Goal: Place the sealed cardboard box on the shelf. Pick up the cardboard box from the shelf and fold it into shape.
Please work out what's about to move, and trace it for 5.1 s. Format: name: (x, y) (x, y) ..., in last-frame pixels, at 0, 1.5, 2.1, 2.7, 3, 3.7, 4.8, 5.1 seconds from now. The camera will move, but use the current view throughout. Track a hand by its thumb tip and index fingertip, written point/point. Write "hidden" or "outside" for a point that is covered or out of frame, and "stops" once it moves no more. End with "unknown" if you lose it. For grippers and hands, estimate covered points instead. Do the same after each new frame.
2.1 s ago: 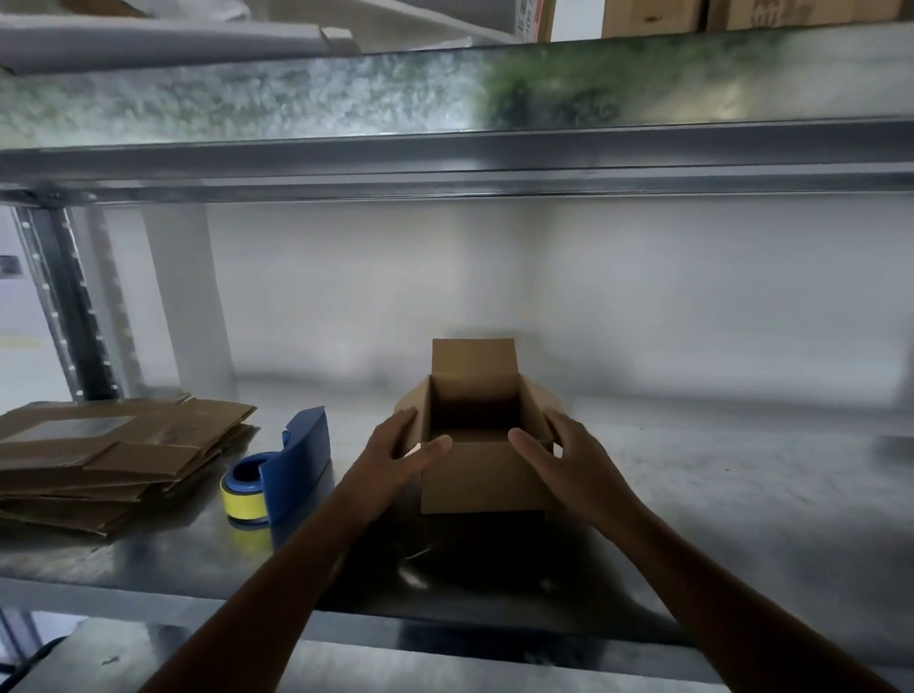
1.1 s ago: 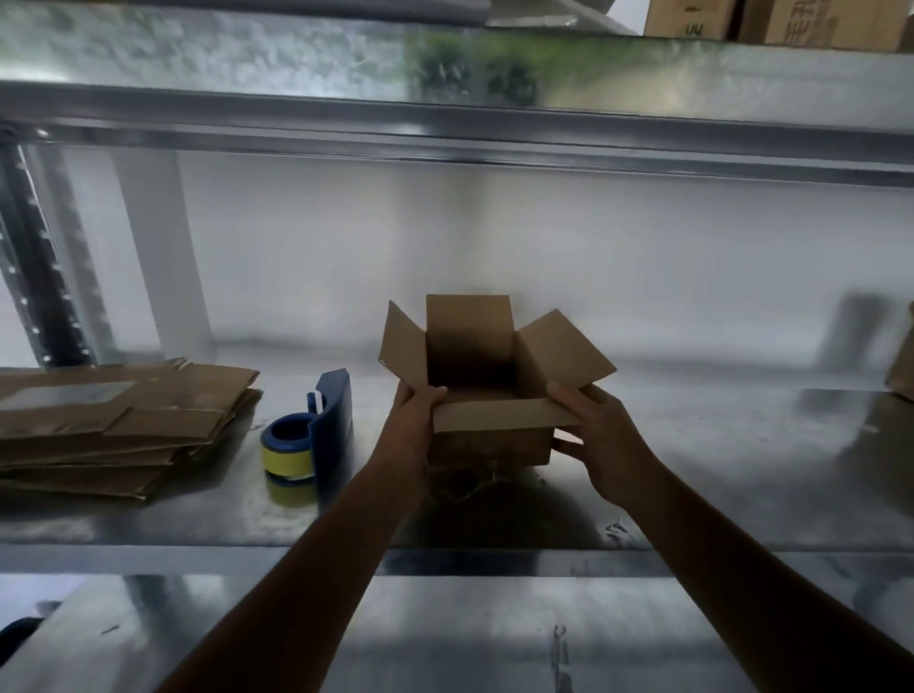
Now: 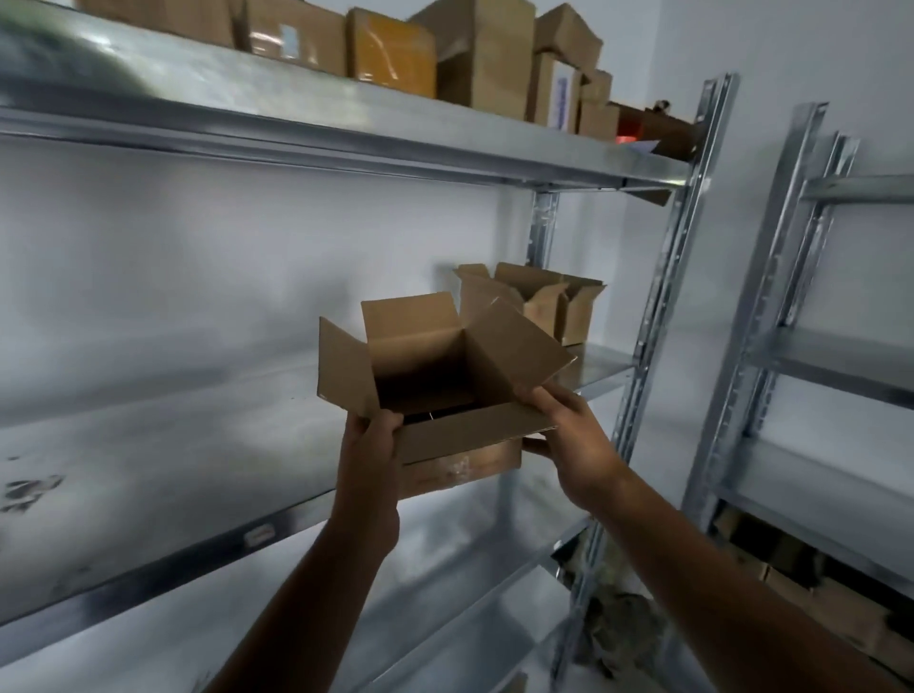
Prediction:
small open cardboard box: (440, 400) (434, 343) (437, 319) stops
left hand: (394, 412)/(403, 402) (465, 314)/(460, 318) (433, 328)/(399, 309) outside unknown
right hand: (521, 387)/(504, 381) (533, 301)/(518, 288) (472, 319)/(445, 301) (4, 601)/outside unknown

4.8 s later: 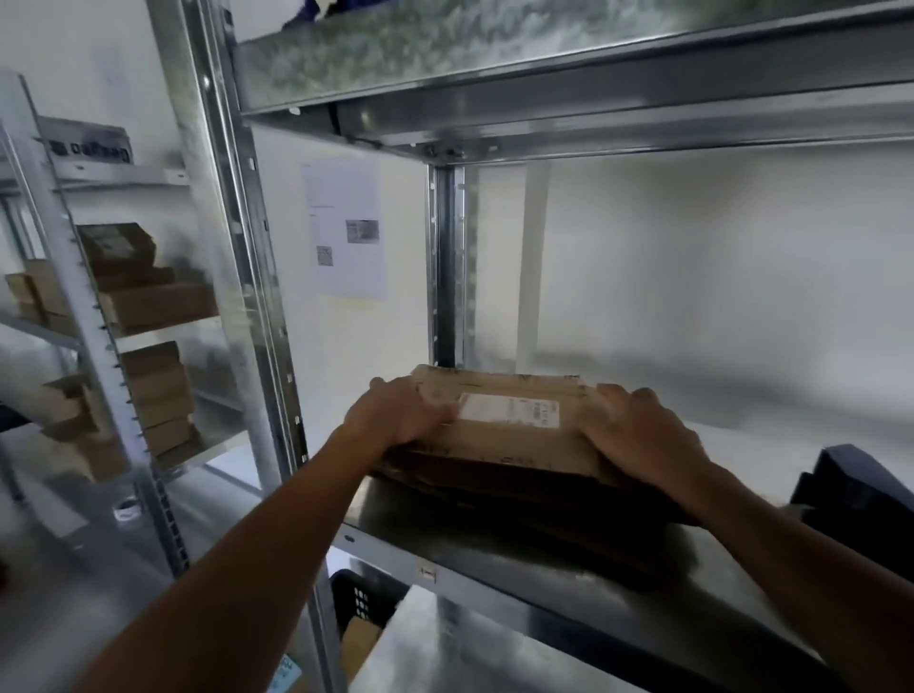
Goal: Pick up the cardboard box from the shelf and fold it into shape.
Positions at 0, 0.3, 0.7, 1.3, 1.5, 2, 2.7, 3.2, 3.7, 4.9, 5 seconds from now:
Algn cardboard box with white label: (507, 429) (516, 415) (543, 389) (780, 346) outside outside outside outside outside outside outside
left hand: (458, 402)/(421, 394) (444, 383)/(423, 375) (456, 348)/(471, 363) (706, 260)/(711, 290) outside outside outside outside outside outside outside
right hand: (575, 406)/(588, 399) (585, 374)/(612, 355) (656, 325)/(651, 321) outside outside outside outside outside outside outside outside

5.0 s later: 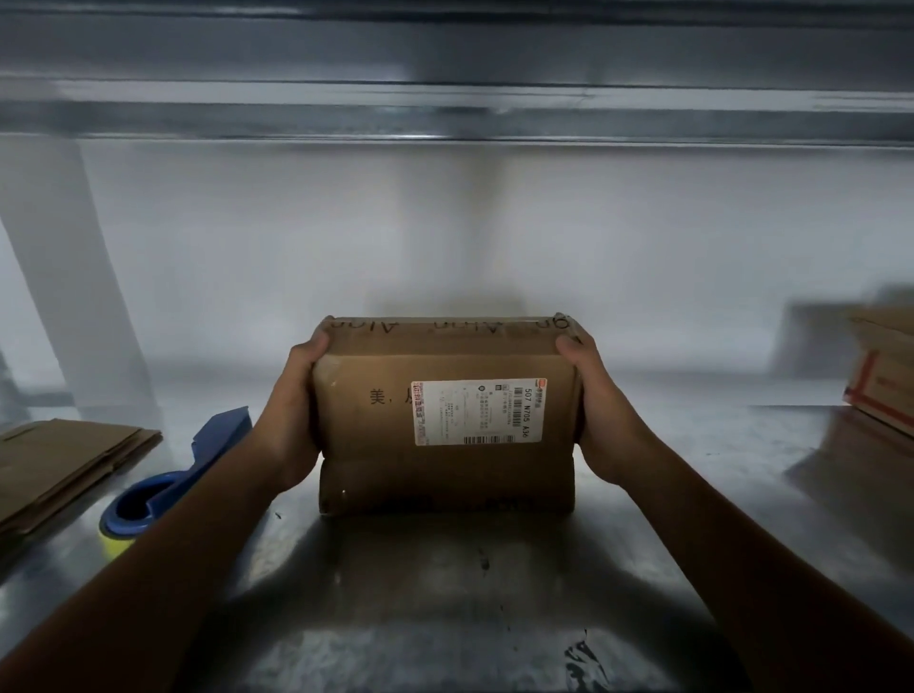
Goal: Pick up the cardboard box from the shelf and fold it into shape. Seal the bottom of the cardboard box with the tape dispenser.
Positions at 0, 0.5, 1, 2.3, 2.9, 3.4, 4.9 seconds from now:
Algn cardboard box with white label: (448, 414) (446, 426) (444, 440) (410, 448) stops
blue tape dispenser: (171, 489) (171, 489) (171, 489) (162, 516) (325, 339) (409, 355) (396, 360)
left hand: (330, 330)/(373, 342) (326, 347)/(374, 368) (361, 378)/(394, 347) (208, 508)/(196, 431) (343, 349)/(353, 273) (408, 377)/(425, 304) (412, 387)/(421, 311)
right hand: (558, 338)/(537, 332) (559, 356)/(521, 379) (544, 397)/(539, 357) (509, 394)/(487, 383) (500, 384)/(488, 402) (482, 351)/(468, 321) (536, 333)/(533, 353)

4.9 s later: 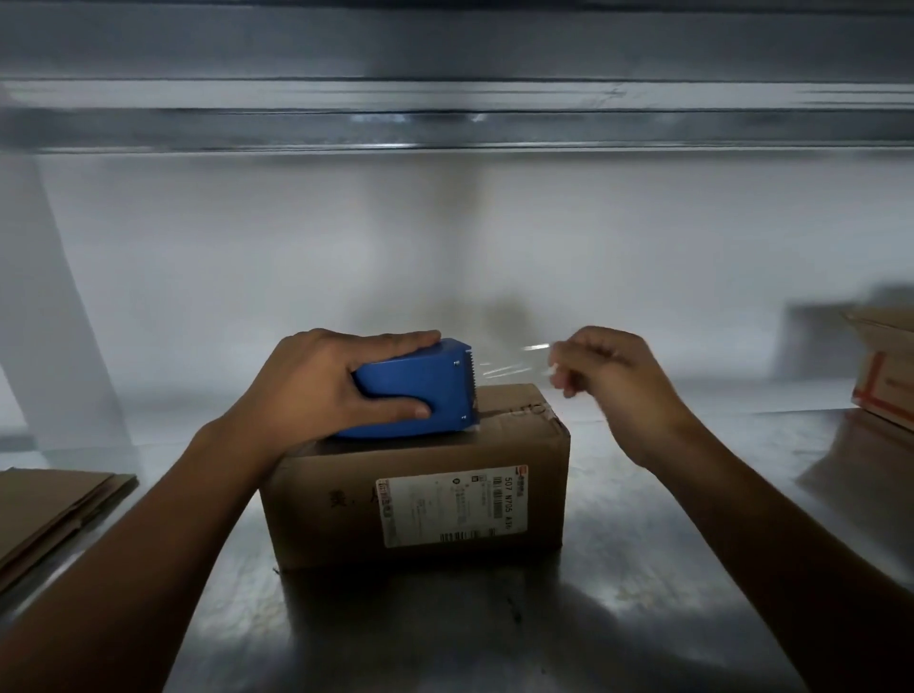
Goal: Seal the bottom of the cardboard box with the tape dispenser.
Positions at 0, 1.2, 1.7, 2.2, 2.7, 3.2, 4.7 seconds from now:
blue tape dispenser: (411, 390) (428, 392) (427, 389) (419, 385) (323, 350) (234, 375) (150, 440)
left hand: (426, 416)/(431, 331) (424, 413)/(431, 333) (422, 411)/(437, 330) (425, 404)/(443, 326) (341, 336)/(363, 317) (270, 351)/(285, 343) (214, 393)/(237, 388)
right hand: (554, 348)/(553, 371) (541, 393)/(531, 447) (542, 412)/(535, 406) (491, 431)/(489, 367) (488, 438)/(482, 377) (493, 441)/(484, 380) (276, 484)/(306, 406)

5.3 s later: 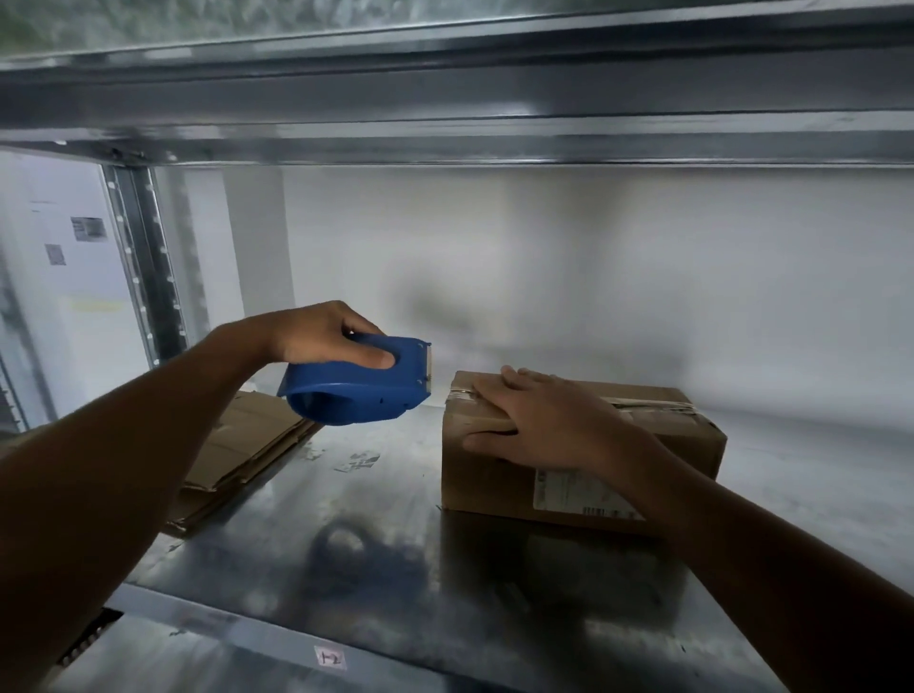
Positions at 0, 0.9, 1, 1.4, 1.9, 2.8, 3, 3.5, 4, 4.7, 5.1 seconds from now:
Algn cardboard box with white label: (578, 457) (576, 459) (577, 459) (578, 469) (567, 456) (558, 453) (523, 460) stops
blue tape dispenser: (361, 380) (391, 377) (394, 379) (366, 392) (357, 402) (396, 394) (417, 393) (445, 385) (452, 388) (453, 394) (438, 365)
left hand: (393, 353)/(399, 356) (430, 379)/(405, 345) (417, 382)/(391, 348) (399, 378)/(371, 363) (385, 381)/(354, 375) (424, 388)/(407, 345) (436, 392)/(429, 330) (456, 392)/(470, 326) (458, 401)/(471, 323) (457, 407)/(466, 321) (448, 374)/(457, 297)
right hand: (464, 439)/(472, 378) (464, 437)/(470, 374) (464, 438)/(471, 376) (466, 433)/(444, 373) (454, 426)/(444, 418) (515, 440)/(508, 385) (520, 460)/(497, 393) (529, 379)/(507, 370) (514, 382)/(495, 366) (507, 388)/(494, 381) (517, 358)/(508, 352)

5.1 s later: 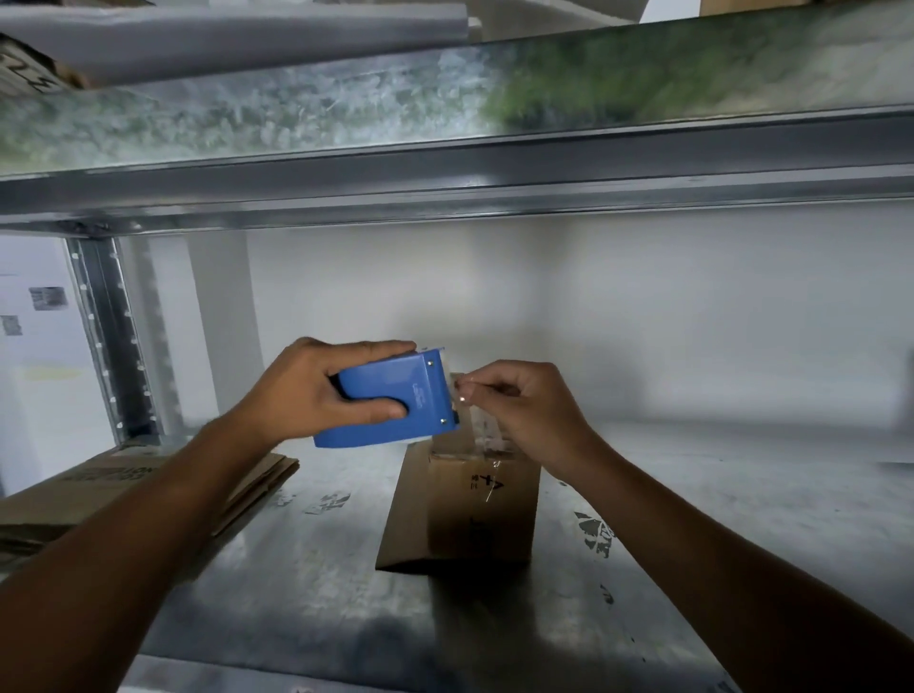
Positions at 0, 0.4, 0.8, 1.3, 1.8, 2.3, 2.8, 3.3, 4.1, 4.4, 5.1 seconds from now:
Algn cardboard box with white label: (474, 486) (474, 486) (474, 486) (474, 486) (474, 486) (474, 486) (469, 485) (464, 481) (457, 504) (456, 494) (451, 500)
blue tape dispenser: (391, 400) (353, 418) (368, 421) (384, 429) (370, 438) (375, 439) (360, 444) (334, 464) (316, 457) (335, 457) (317, 421)
left hand: (400, 407)/(406, 339) (370, 421)/(391, 367) (383, 419)/(412, 372) (402, 422)/(428, 391) (388, 429)/(411, 402) (392, 429)/(414, 400) (381, 436)/(401, 402) (379, 458)/(383, 433) (346, 446)/(314, 434) (359, 439)/(323, 439) (347, 400)/(321, 379)
right hand: (465, 388)/(455, 384) (521, 418)/(512, 422) (552, 435)/(543, 437) (551, 453)/(541, 446) (538, 450)/(519, 432) (509, 409)/(496, 358) (452, 459)/(442, 424) (445, 463)/(427, 426) (443, 468)/(394, 432) (424, 473)/(416, 462) (461, 442)/(469, 426)

